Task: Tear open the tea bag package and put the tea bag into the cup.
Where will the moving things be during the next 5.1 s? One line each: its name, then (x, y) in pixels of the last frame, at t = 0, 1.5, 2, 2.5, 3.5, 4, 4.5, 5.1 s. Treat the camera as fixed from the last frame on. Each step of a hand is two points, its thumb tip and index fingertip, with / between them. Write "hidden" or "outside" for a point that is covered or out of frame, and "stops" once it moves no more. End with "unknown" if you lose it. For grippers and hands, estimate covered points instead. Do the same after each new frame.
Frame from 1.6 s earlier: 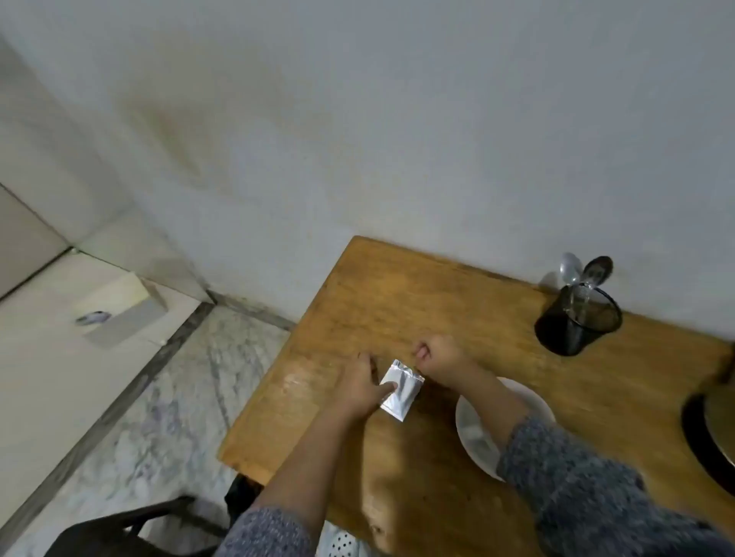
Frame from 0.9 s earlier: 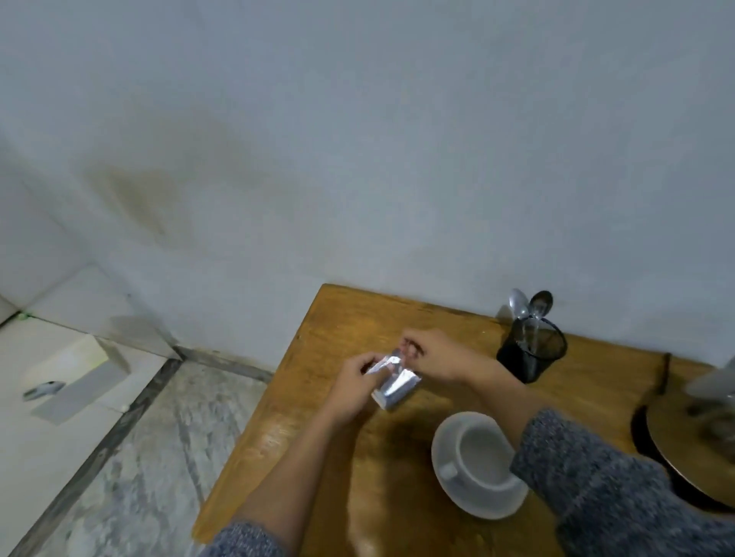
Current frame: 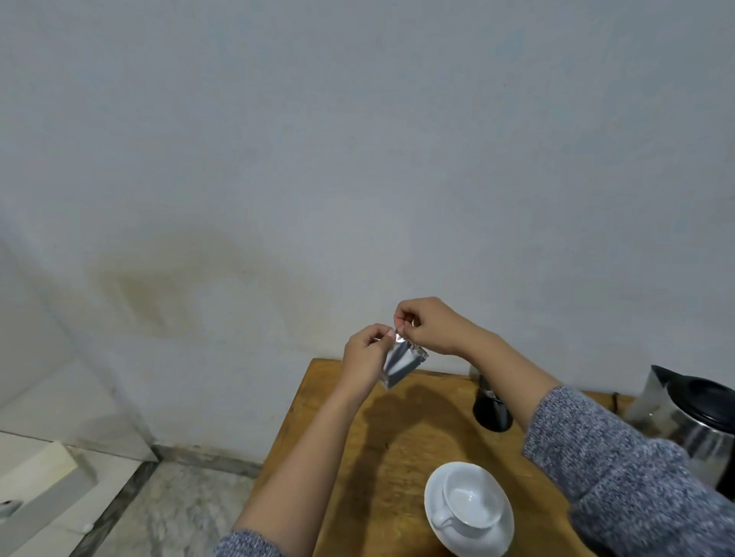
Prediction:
silver foil tea packet: (402, 361) (350, 370) (312, 372) (328, 375) (269, 417) (271, 446) (416, 419) (492, 476)
narrow silver foil strip: hidden hidden hidden (327, 341) (369, 436) (343, 506) stops
left hand: (391, 333)/(401, 342) (348, 343)/(355, 350) (307, 342)/(315, 355) (342, 361)/(341, 352) (272, 402)/(274, 400) (277, 431)/(279, 434) (413, 400)/(415, 398) (476, 468)/(485, 451)
right hand: (408, 328)/(399, 334) (355, 344)/(346, 350) (328, 365)/(323, 372) (331, 334)/(327, 338) (381, 425)/(375, 430) (351, 486)/(347, 485) (419, 433)/(420, 432) (506, 471)/(508, 473)

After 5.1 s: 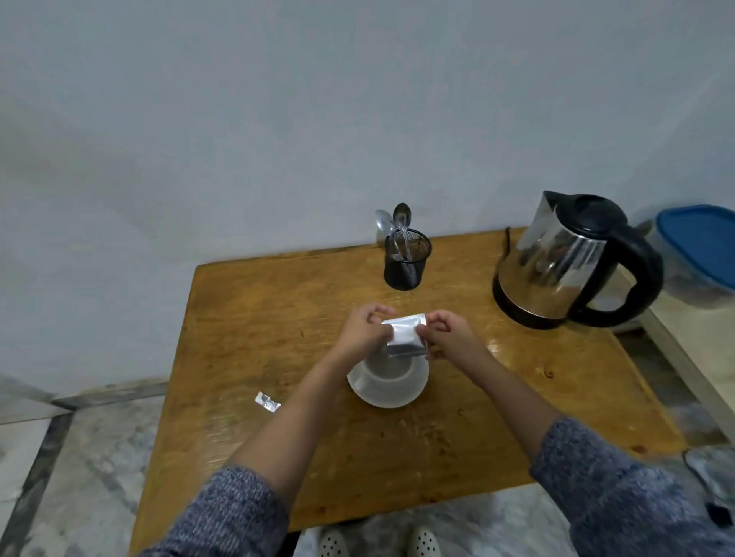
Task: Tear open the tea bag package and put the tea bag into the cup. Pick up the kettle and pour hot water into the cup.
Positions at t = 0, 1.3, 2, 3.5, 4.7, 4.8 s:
silver foil tea packet: (404, 335) (384, 346) (385, 343) (267, 417) stops
left hand: (389, 333)/(396, 315) (371, 344)/(372, 343) (373, 342)/(376, 344) (252, 434)/(257, 430) (359, 392)/(369, 387) (360, 391)/(369, 386)
right hand: (416, 327)/(419, 328) (401, 341)/(400, 347) (395, 341)/(400, 347) (282, 409)/(277, 409) (677, 262)/(647, 261) (675, 256)/(641, 264)

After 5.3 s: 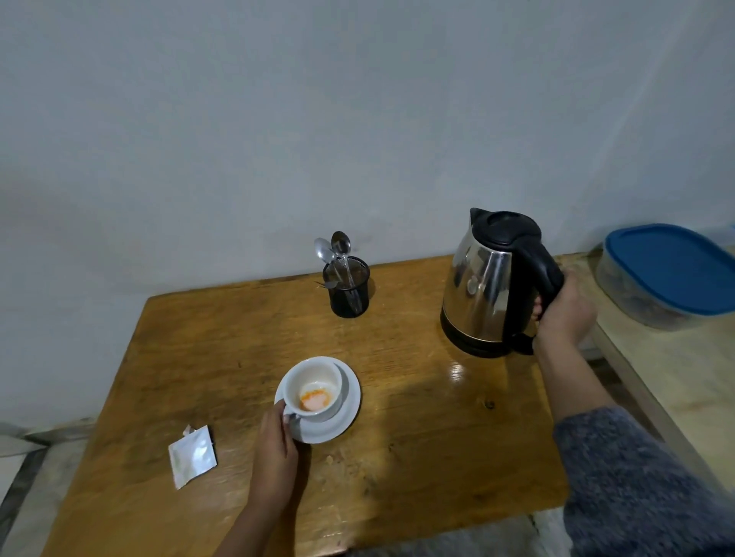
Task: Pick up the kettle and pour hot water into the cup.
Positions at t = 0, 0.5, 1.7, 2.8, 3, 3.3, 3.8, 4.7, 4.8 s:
steel electric kettle with black handle: (491, 284) (467, 273) (412, 354) (412, 358) (412, 359) stops
left hand: (289, 414)/(297, 396) (282, 401)/(295, 395) (282, 392)/(292, 388) stops
right hand: (569, 269)/(546, 286) (553, 224)/(538, 261) (357, 282)/(394, 318) (349, 287)/(390, 321) (351, 288)/(392, 322) (351, 286)/(391, 322) (355, 292)/(395, 326) stops

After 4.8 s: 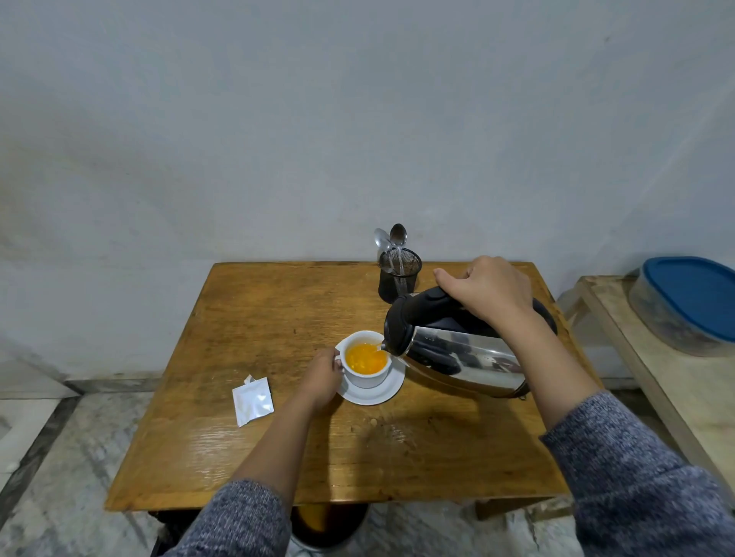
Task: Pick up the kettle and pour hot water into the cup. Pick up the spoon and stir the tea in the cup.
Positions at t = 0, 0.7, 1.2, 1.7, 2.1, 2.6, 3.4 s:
steel electric kettle with black handle: (464, 346) (463, 344) (464, 345) (471, 342) (528, 292) (550, 284) (546, 289)
right hand: (436, 266)/(469, 299) (434, 265)/(465, 297) (441, 267)/(474, 297) (515, 266)/(516, 299) (614, 268)/(598, 280) (630, 283)/(607, 295) (623, 286)/(609, 284)

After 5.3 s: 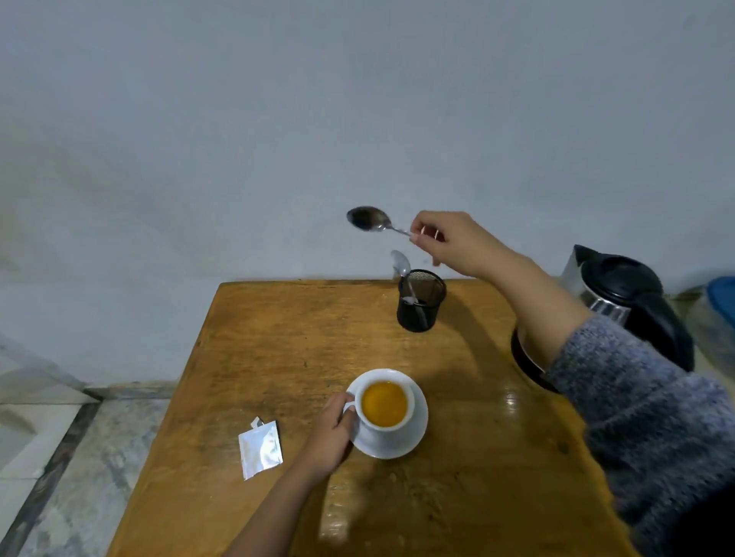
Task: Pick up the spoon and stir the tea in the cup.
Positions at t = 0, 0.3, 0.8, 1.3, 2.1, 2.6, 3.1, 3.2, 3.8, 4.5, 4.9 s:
metal spoon: (399, 230) (408, 367) (388, 397) (393, 398) (386, 413) (384, 395) (375, 395) (385, 396) (395, 392) (397, 405) (400, 389)
right hand: (412, 237)/(411, 242) (431, 357)/(429, 364) (387, 382)/(386, 379) (384, 379)/(385, 384) (380, 394)/(384, 401) (385, 383)/(386, 389) (375, 381)/(378, 389) (383, 380)/(385, 385) (390, 376)/(390, 382) (392, 384)/(389, 387) (404, 390)/(399, 389)

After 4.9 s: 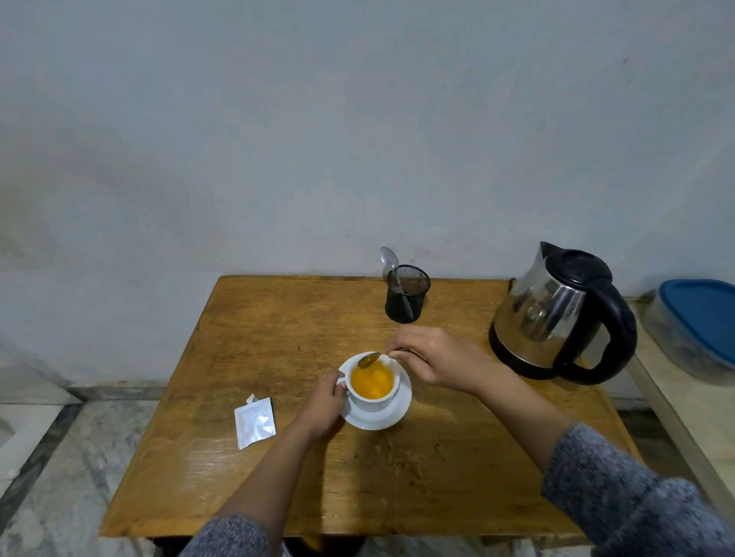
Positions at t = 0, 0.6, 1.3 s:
metal spoon: (386, 353) (395, 358) (446, 383)
right hand: (389, 351)/(385, 354) (406, 349)/(399, 352) (466, 402)/(460, 394)

